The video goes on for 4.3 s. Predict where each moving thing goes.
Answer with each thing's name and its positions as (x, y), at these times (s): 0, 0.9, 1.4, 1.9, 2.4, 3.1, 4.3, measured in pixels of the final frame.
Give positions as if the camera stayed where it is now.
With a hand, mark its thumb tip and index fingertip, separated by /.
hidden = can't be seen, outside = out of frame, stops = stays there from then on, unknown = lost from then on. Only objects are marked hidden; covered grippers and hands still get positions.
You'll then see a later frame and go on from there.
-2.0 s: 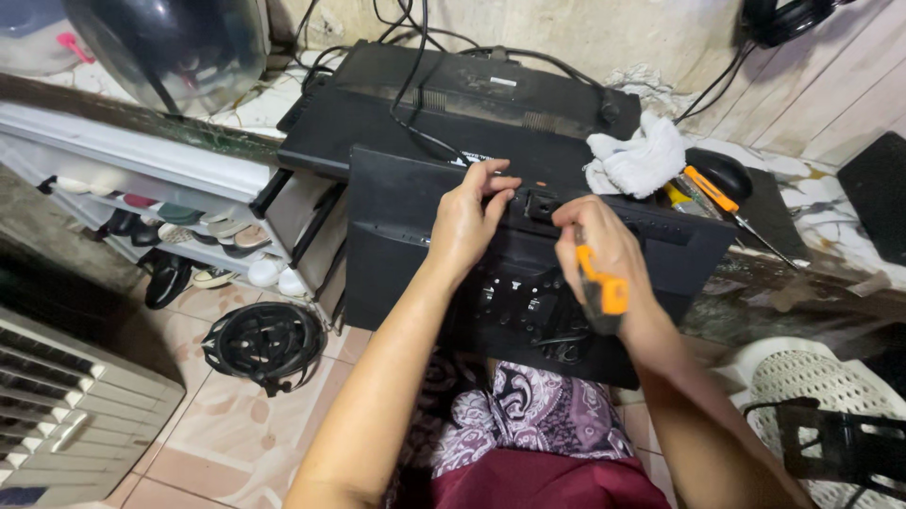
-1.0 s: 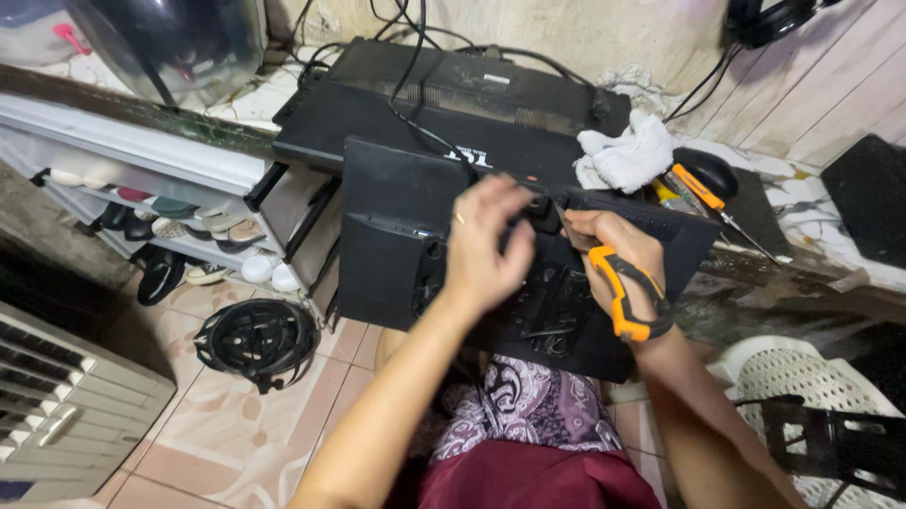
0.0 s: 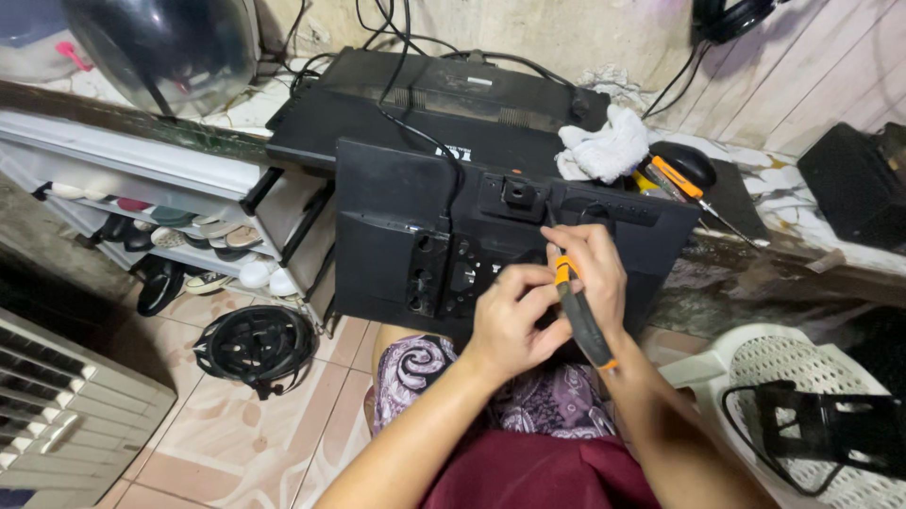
orange and black scissors: (571, 294) (656, 254) (630, 249) (648, 224) (627, 226) (662, 216) (626, 233)
left hand: (576, 312)/(571, 283) (560, 262)/(541, 204) (523, 203)/(510, 168) (520, 192)/(507, 165) (520, 191)/(507, 164) (524, 211)/(525, 196) (516, 196)/(509, 165)
right hand: (553, 250)/(551, 226) (602, 228)/(600, 219) (579, 227)/(584, 215) (592, 206)/(596, 192) (576, 206)/(580, 193) (633, 207)/(622, 200) (578, 214)/(582, 204)

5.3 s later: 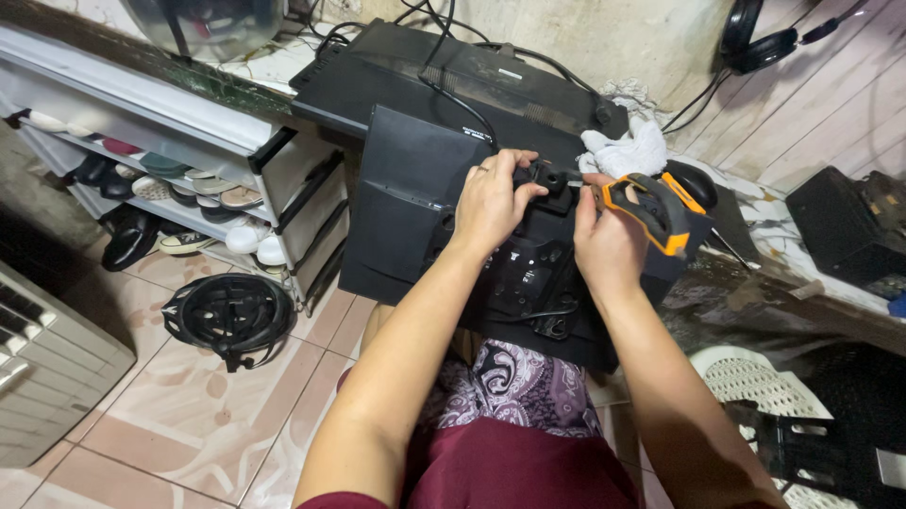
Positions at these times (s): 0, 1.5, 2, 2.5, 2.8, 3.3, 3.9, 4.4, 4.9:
orange and black scissors: (630, 202) (596, 233) (597, 238) (600, 237) (591, 234) (602, 243) (589, 233) (611, 251) (618, 247)
left hand: (543, 188)/(524, 163) (597, 250)/(603, 234) (595, 266)/(608, 246) (599, 276)/(610, 254) (612, 280)/(589, 269) (646, 300)/(598, 288) (627, 270)/(620, 238) (605, 278)/(608, 251) (622, 283)/(627, 267)
right hand: (584, 193)/(589, 182) (570, 214)/(601, 192) (558, 217)/(598, 221) (568, 211)/(601, 213) (573, 211)/(593, 205) (575, 214)/(591, 211) (577, 220)/(579, 194) (587, 236)/(586, 209) (564, 231)/(596, 212)

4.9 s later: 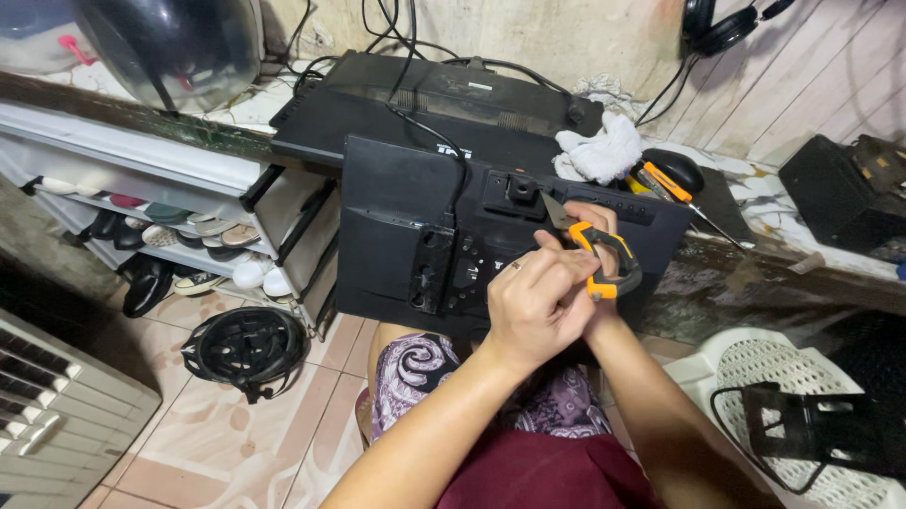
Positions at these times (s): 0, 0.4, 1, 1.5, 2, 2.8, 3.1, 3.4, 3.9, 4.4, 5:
orange and black scissors: (587, 243) (584, 238) (581, 236) (579, 240) (569, 253) (570, 254) (569, 252) (572, 249) (568, 238) (566, 247) (584, 267)
left hand: (590, 280)/(590, 263) (592, 274)/(583, 256) (587, 284)/(581, 264) (597, 285)/(581, 272) (602, 309)/(602, 272) (597, 296)/(595, 267) (597, 292)/(596, 254) (594, 292)/(604, 255) (585, 269)/(597, 246) (590, 280)/(594, 252) (624, 312)/(635, 277)
right hand: (539, 232)/(567, 210) (545, 220)/(570, 212) (550, 221)/(566, 210) (558, 222)/(559, 209) (549, 228)/(551, 213) (535, 238)/(575, 222) (541, 234)/(568, 223) (542, 230)/(571, 224) (542, 222)/(566, 214) (546, 223)/(560, 210) (549, 238)/(577, 229)

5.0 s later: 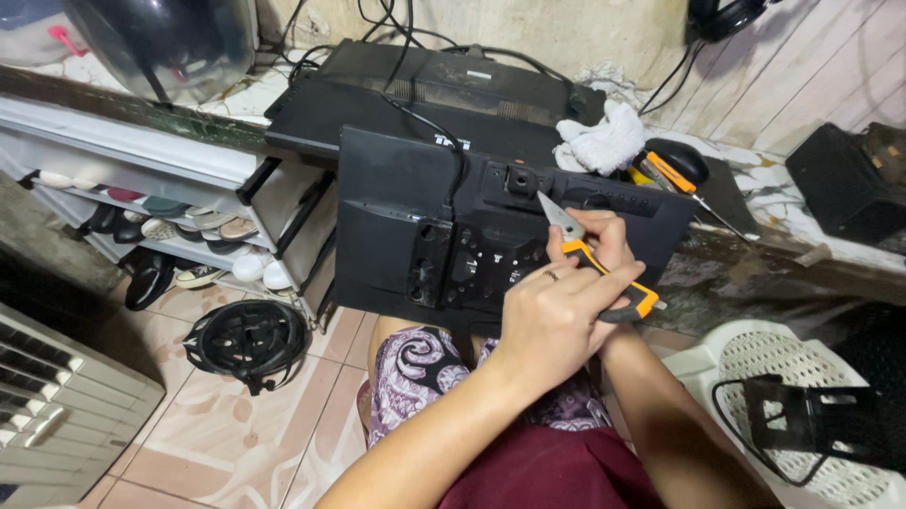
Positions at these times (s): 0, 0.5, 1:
orange and black scissors: (586, 254) (587, 244) (582, 234)
left hand: (626, 301)/(638, 265) (612, 309)/(634, 274) (610, 279)/(622, 249)
right hand: (550, 225)/(579, 215) (549, 216)/(581, 219) (545, 205)/(573, 206)

